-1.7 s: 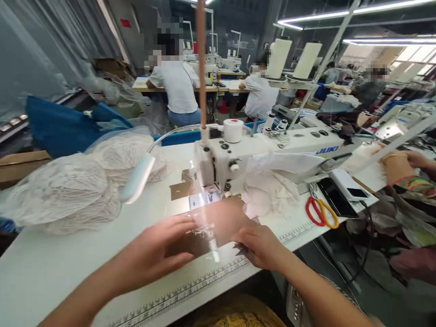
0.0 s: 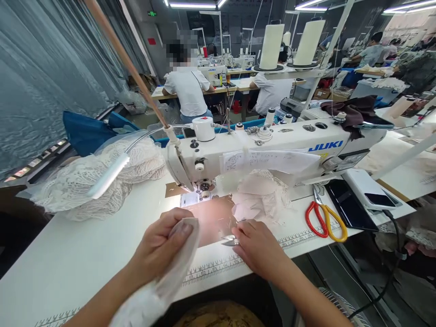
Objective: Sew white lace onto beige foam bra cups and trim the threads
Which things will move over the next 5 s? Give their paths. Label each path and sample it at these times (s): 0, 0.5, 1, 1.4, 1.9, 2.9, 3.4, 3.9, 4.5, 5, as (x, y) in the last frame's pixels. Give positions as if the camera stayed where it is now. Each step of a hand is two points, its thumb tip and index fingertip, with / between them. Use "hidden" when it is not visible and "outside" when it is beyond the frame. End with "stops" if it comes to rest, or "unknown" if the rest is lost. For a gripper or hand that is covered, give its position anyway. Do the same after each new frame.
white lace bra cup piece: (167, 272) (154, 279) (119, 309) (124, 308) (104, 294) (62, 263) stops
white lace bra cup piece: hidden (266, 180) (197, 283) hidden hidden (225, 276) outside (154, 307) outside (134, 299)
left hand: (188, 224)/(193, 226) (161, 242)/(162, 235) (96, 277)/(104, 292) (75, 315)/(95, 317) unknown
right hand: (236, 246)/(232, 233) (262, 186)/(261, 180) (208, 256)/(205, 255) (158, 244)/(157, 234) (207, 261)/(199, 241) (242, 262)/(237, 245) outside (184, 290)/(181, 290) outside (169, 267)/(161, 255)

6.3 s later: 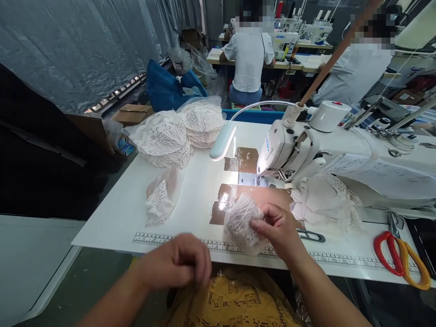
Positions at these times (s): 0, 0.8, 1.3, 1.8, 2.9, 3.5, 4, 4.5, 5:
white lace bra cup piece: (163, 195) (163, 195) (163, 195) (163, 195) (163, 195) (163, 195) (163, 195) (151, 198) (205, 256)
white lace bra cup piece: (245, 223) (230, 235) (239, 235) (231, 203) (242, 190) (241, 182) (241, 183) (164, 187) (164, 187)
left hand: (209, 280)/(206, 274) (234, 233)/(236, 229) (243, 230)/(241, 233) (229, 186)/(222, 196) (258, 190)/(261, 187) (255, 185)/(260, 180) (254, 192)/(253, 175) (148, 189)/(148, 193) (196, 228)/(201, 231)
right hand: (249, 222)/(255, 225) (241, 227)/(245, 236) (246, 226)/(249, 232) (274, 209)/(270, 208) (268, 194)/(259, 191) (270, 198)/(258, 192) (269, 198)/(258, 189) (261, 205)/(256, 194) (219, 228)/(214, 231)

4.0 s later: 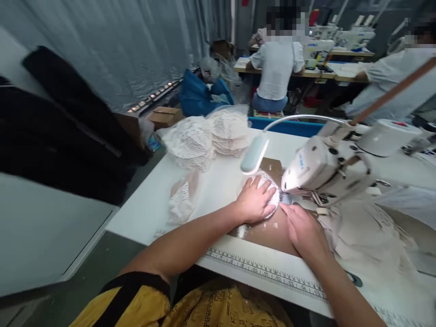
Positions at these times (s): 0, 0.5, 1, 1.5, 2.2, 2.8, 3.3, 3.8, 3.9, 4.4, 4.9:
white lace bra cup piece: (184, 196) (177, 198) (229, 266) (267, 273) (248, 268) (251, 258) (270, 287) (253, 275) (253, 270) (257, 263) (259, 263)
white lace bra cup piece: (260, 195) (186, 189) stops
left hand: (275, 207)/(274, 188) (172, 190)/(171, 193) (218, 242)/(221, 244) (265, 241)/(263, 244) (232, 266)/(246, 251) (228, 241)/(221, 245) (244, 288)/(244, 220) (239, 279)/(246, 274) (240, 275)/(246, 268) (244, 260)/(252, 260) (246, 256)/(253, 256)
right hand: (292, 216)/(279, 204) (284, 224)/(277, 210) (241, 246)/(233, 246) (284, 249)/(274, 246) (262, 285)/(259, 287) (293, 266)/(296, 268) (277, 279)/(268, 273) (278, 265)/(268, 253) (275, 282)/(267, 251) (278, 270)/(272, 243) (279, 269)/(271, 246)

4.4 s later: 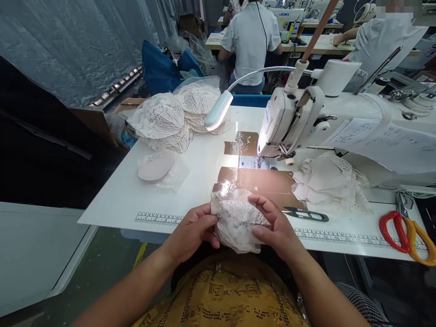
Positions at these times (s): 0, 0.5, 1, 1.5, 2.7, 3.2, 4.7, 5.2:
white lace bra cup piece: (237, 221) (239, 220) (242, 219) (249, 215) (241, 224) (236, 227) (236, 231) (240, 226)
left hand: (223, 217)/(231, 218) (224, 214)/(232, 215) (228, 218)/(236, 209) (212, 211)/(215, 210) (223, 224)/(222, 231) (224, 207)/(230, 205) (238, 218)/(240, 220) (244, 204)/(240, 212)
right hand: (253, 218)/(249, 201) (254, 217)/(249, 203) (262, 201)/(256, 216) (260, 208)/(256, 211) (256, 214)/(261, 224) (248, 221)/(255, 231) (246, 215)/(248, 222) (248, 206)/(251, 212)

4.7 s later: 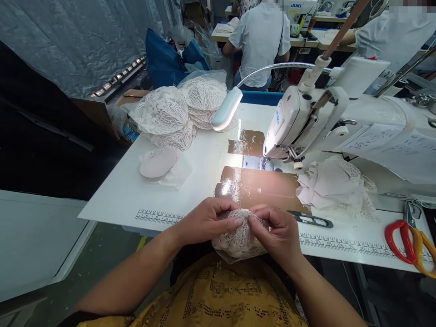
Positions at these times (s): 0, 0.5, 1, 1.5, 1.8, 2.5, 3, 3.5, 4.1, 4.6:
white lace bra cup piece: (240, 235) (244, 230) (229, 161) (246, 168) (247, 172) (245, 163) (245, 170) (238, 192) (239, 189) (248, 195)
left hand: (242, 222)/(244, 223) (249, 208)/(244, 216) (234, 160)/(231, 168) (264, 183)/(258, 189) (263, 175)/(264, 175) (257, 167)/(263, 163) (245, 183)/(256, 178) (250, 176)/(250, 173) (240, 153)/(238, 152) (257, 184)/(264, 177)
right hand: (250, 219)/(253, 226) (253, 210)/(256, 216) (287, 186)/(282, 187) (272, 186)/(264, 187) (273, 183)/(262, 176) (277, 184)/(261, 172) (276, 183)/(263, 176) (269, 185)/(260, 184) (271, 185)/(262, 188) (278, 187)/(264, 177)

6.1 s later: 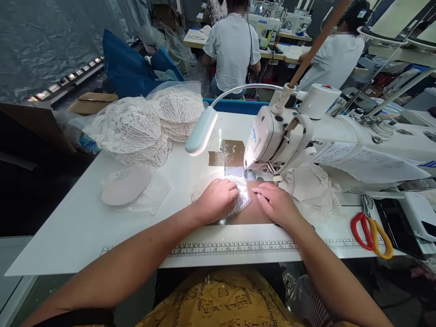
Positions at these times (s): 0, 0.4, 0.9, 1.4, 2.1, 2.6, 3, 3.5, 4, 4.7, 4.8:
white lace bra cup piece: (225, 194) (224, 194) (223, 194) (223, 192) (222, 191) (221, 194) (220, 193) (223, 183) (221, 171) (221, 167) (220, 167)
left hand: (238, 197)/(232, 202) (238, 200)/(232, 203) (235, 198)/(232, 203) (237, 203)/(244, 202) (237, 202)/(247, 200) (234, 202)/(246, 194) (233, 202)/(245, 192) (234, 191)/(244, 186) (235, 185)/(247, 182) (232, 179)/(243, 175) (232, 180)/(241, 174)
right hand: (261, 194)/(251, 192) (261, 202)/(251, 199) (259, 206)/(247, 201) (262, 213)/(248, 208) (261, 208)/(248, 200) (260, 207)/(248, 203) (262, 208)/(249, 206) (262, 203)/(251, 203) (257, 194)/(246, 189) (256, 190)/(244, 183) (256, 189)/(244, 182)

